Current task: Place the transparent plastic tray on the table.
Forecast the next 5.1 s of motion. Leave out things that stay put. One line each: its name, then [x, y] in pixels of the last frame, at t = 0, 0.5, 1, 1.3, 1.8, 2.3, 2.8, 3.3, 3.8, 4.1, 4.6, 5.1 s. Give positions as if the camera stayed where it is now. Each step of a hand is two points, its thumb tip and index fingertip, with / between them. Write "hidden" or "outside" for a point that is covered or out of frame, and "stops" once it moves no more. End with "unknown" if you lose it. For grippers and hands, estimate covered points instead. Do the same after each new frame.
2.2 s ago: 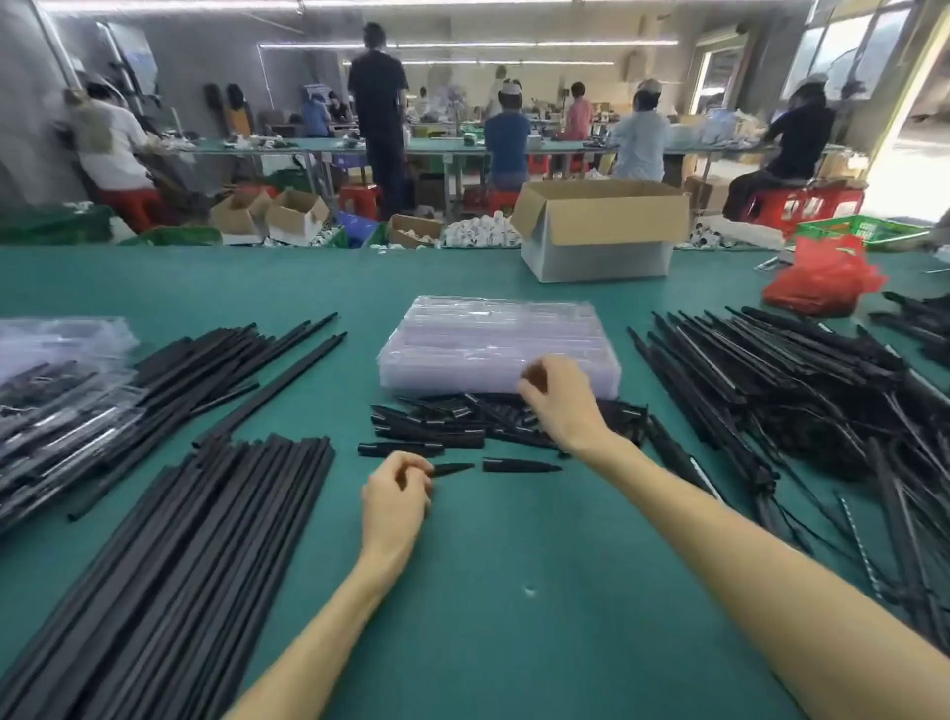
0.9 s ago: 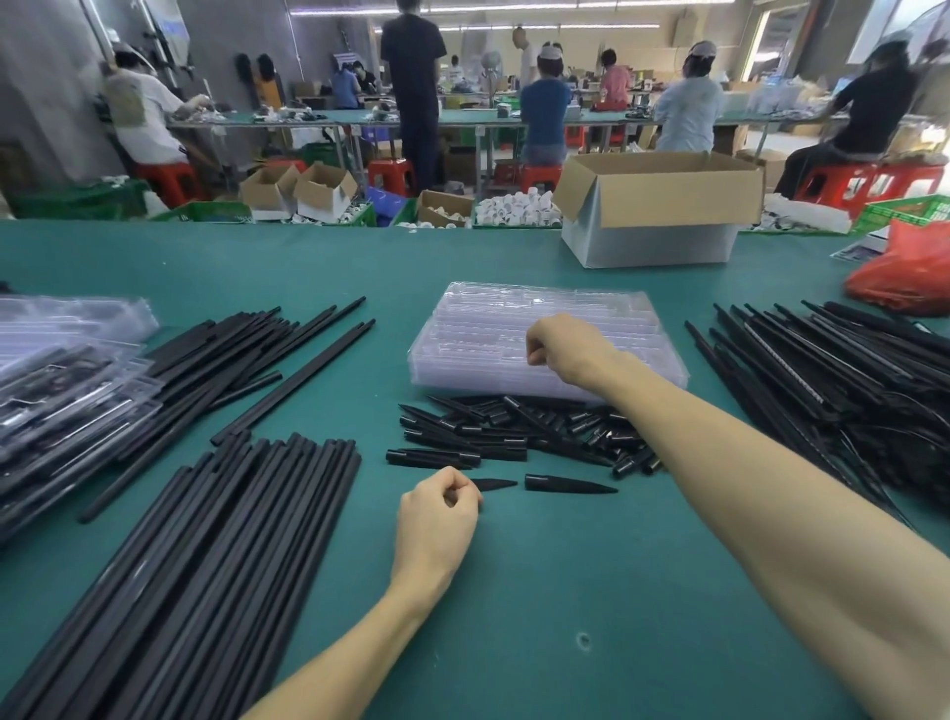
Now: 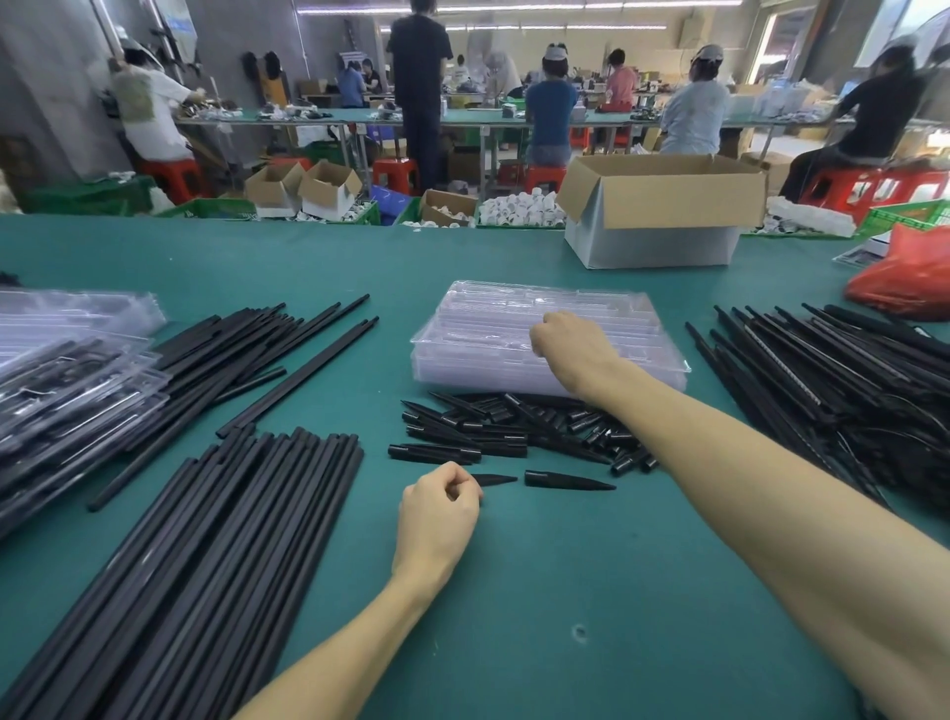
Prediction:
clear plastic tray: hidden [550, 326] [553, 314] [578, 285] [546, 395] [582, 546] [592, 545] [585, 548] [585, 552] [584, 547] [586, 562] [597, 573]
clear plastic tray: hidden [550, 323] [553, 311] [577, 282] [546, 392] [582, 542] [593, 541] [585, 543] [585, 548] [585, 542] [587, 557] [597, 568]
left hand: [463, 490]/[480, 502] [463, 490]/[479, 501] [463, 490]/[478, 502] [463, 489]/[478, 499] [434, 469]/[457, 474] [553, 633]/[542, 609] [545, 653]/[557, 645] [543, 637]/[559, 641] [543, 627]/[558, 635] [551, 616]/[553, 618] [535, 637]/[555, 640] [539, 663]/[565, 650]
right hand: [569, 348]/[553, 346] [569, 342]/[549, 336] [572, 341]/[549, 326] [603, 311]/[578, 305] [567, 454]/[534, 410] [570, 644]/[570, 614] [583, 659]/[596, 631] [589, 648]/[602, 636] [588, 644]/[599, 647] [588, 645]/[599, 649] [598, 641]/[604, 654] [580, 636]/[588, 641]

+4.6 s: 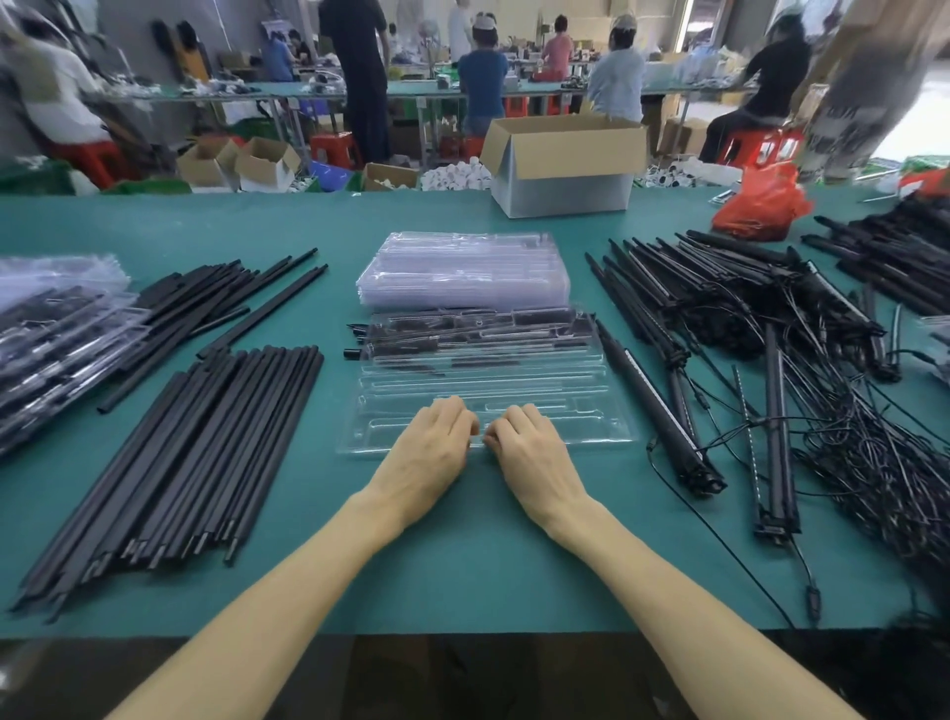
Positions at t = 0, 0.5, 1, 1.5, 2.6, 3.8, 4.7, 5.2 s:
clear plastic tray: [484, 386] [490, 390] [483, 414] [481, 416] [468, 429] [483, 416] [484, 425] [484, 425]
clear plastic tray: [484, 383] [490, 387] [487, 376] [484, 368] [458, 368] [460, 254] [466, 256] [467, 261]
left hand: [452, 437]/[465, 436] [455, 450]/[471, 439] [462, 449]/[459, 450] [471, 418]/[453, 393] [466, 413]/[461, 376] [469, 436]/[467, 409] [463, 410]/[461, 372] [463, 412]/[460, 378]
right hand: [494, 435]/[498, 442] [480, 429]/[488, 436] [488, 395]/[497, 401] [499, 394]/[503, 401] [521, 407]/[479, 360] [484, 269]/[467, 271] [451, 267]/[471, 273] [456, 276]/[468, 261]

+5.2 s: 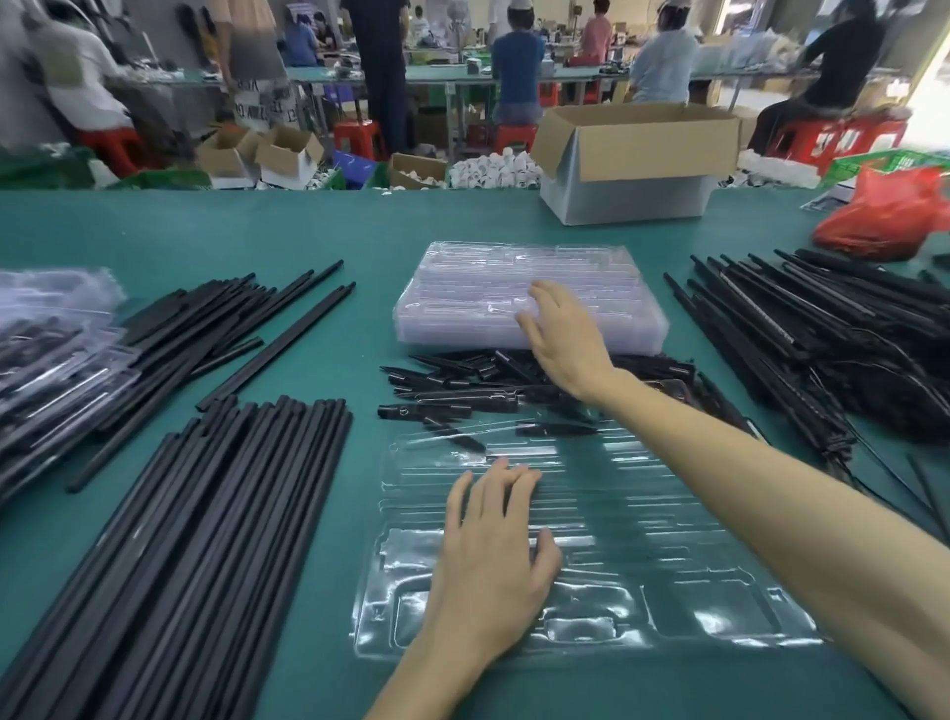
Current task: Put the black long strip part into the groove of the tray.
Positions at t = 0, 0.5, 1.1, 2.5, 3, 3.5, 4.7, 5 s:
long black rod: hidden hidden hidden [530, 515] [547, 519] [578, 523] [549, 565] [549, 565]
left hand: [546, 525]/[537, 466] [539, 526]/[536, 474] [311, 514]/[298, 493] [530, 496]/[521, 503] [528, 495]/[526, 522] [581, 542]/[551, 480] [545, 530]/[529, 471] [542, 531]/[527, 473]
right hand: [523, 315]/[536, 292] [575, 555]/[584, 489] [588, 584]/[592, 518] [591, 584]/[598, 529] [604, 574]/[632, 492] [638, 561]/[643, 482] [601, 413]/[605, 392] [572, 420]/[569, 414]

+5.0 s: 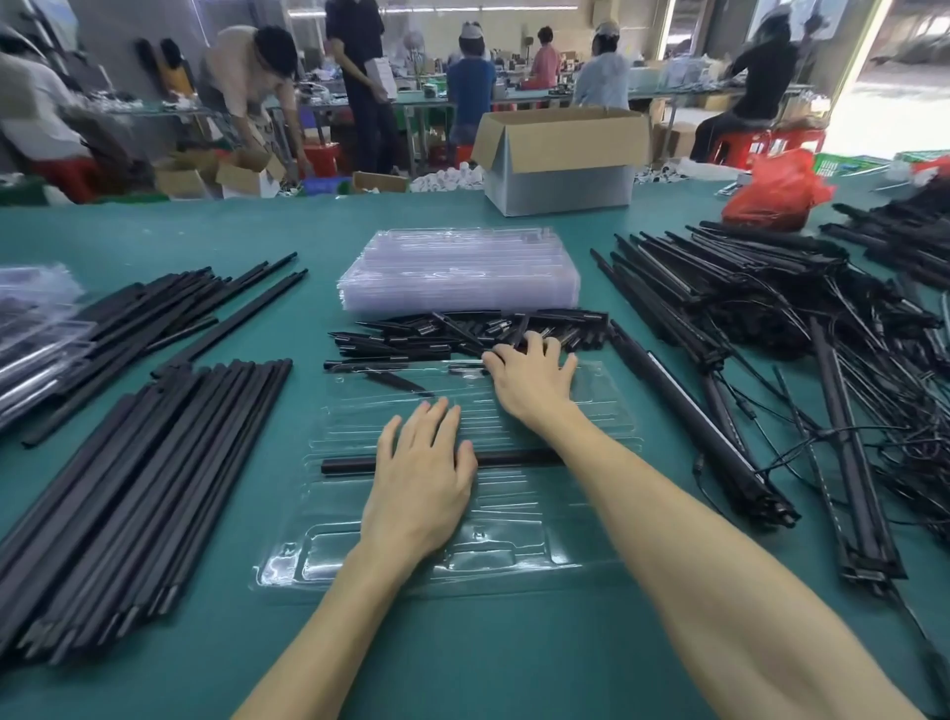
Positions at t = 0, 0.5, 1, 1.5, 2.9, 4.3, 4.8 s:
short black pointed spike: [517, 336] [518, 319] [538, 447] [549, 484] [592, 465] [575, 470] [575, 470]
left hand: [462, 439]/[453, 399] [461, 437]/[453, 399] [462, 435]/[454, 399] [461, 426]/[454, 395] [560, 408]/[565, 384] [579, 398]/[562, 357] [580, 396]/[563, 356]
right hand: [497, 359]/[498, 359] [514, 337]/[513, 312] [547, 448]/[543, 441] [558, 482]/[556, 474] [583, 471]/[581, 448] [722, 282]/[744, 278] [708, 296]/[746, 277]

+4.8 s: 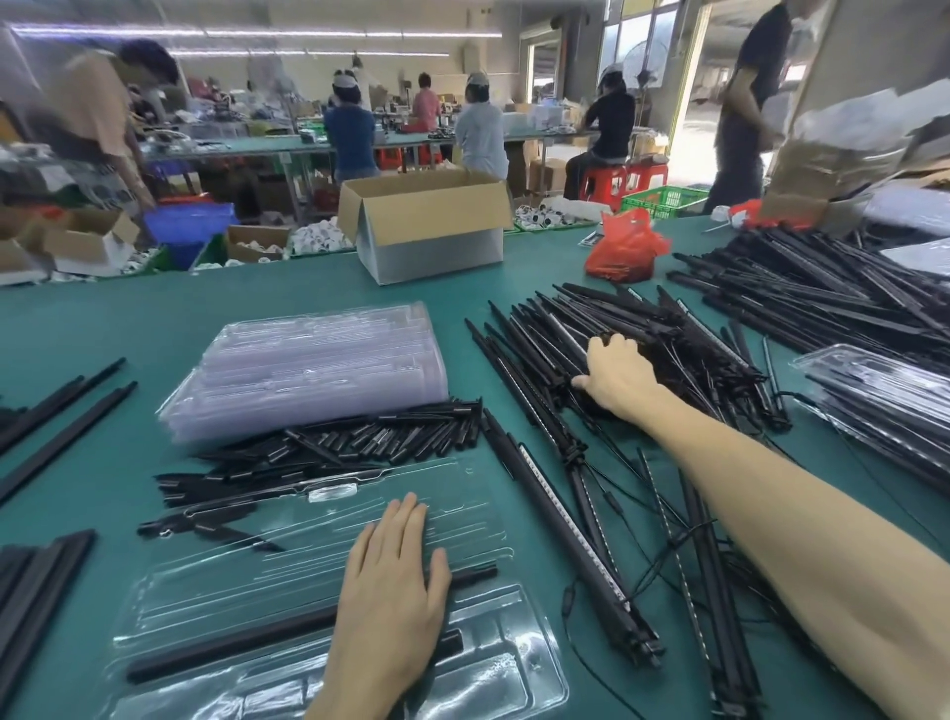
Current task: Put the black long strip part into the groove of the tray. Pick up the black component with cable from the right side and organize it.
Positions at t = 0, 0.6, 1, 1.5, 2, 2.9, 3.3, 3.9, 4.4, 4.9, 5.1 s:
black light bar assembly with cable: [594, 356] [593, 358] [593, 371] [598, 337] [537, 298] [320, 544] [209, 523] [472, 532] [495, 570] [467, 491] [467, 482]
left hand: [439, 541]/[422, 485] [440, 543]/[421, 489] [440, 543]/[422, 490] [438, 543]/[420, 492] [436, 544]/[418, 493] [334, 501]/[348, 519] [258, 482]/[254, 503] [518, 524]/[518, 553] [547, 601]/[538, 613] [508, 494]/[520, 507] [502, 487]/[515, 500]
right hand: [569, 379]/[600, 355] [585, 344]/[610, 361] [578, 394]/[609, 378] [590, 335]/[591, 344] [539, 299]/[539, 301] [389, 658]/[406, 577] [627, 579]/[614, 571] [583, 549]/[545, 545] [559, 575]/[539, 567] [646, 544]/[650, 525] [663, 550]/[658, 564]

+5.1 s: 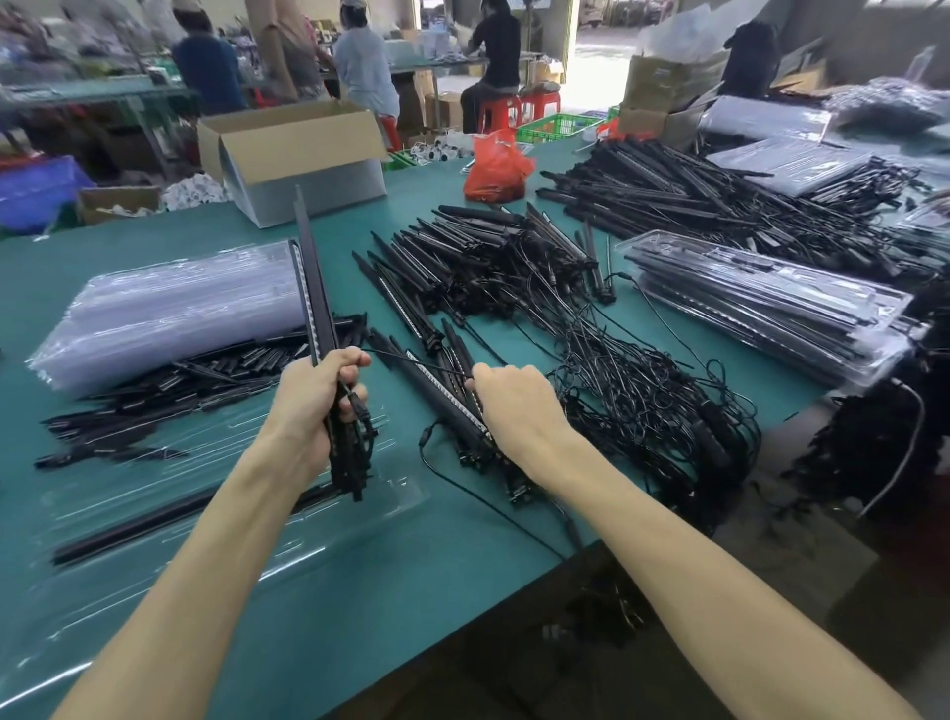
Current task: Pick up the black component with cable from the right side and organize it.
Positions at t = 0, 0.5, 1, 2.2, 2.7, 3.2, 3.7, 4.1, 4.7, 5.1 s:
black light bar assembly with cable: [327, 353] [366, 368] [390, 371] [388, 377] [365, 352] [358, 373] [339, 380] [312, 367] [368, 372] [366, 375]
left hand: [357, 354]/[367, 360] [399, 375]/[404, 383] [424, 380]/[419, 391] [433, 370]/[441, 380] [400, 334]/[411, 343] [401, 365]/[407, 368] [368, 352]/[386, 357] [348, 339]/[360, 341] [422, 374]/[423, 367] [409, 399]/[416, 374]
right hand: [491, 383]/[484, 390] [477, 398]/[487, 415] [405, 304]/[398, 309] [492, 399]/[490, 406] [508, 435]/[517, 436] [529, 347]/[514, 375] [534, 336]/[517, 365] [483, 395]/[469, 415] [477, 448]/[445, 430] [478, 442]/[448, 429]

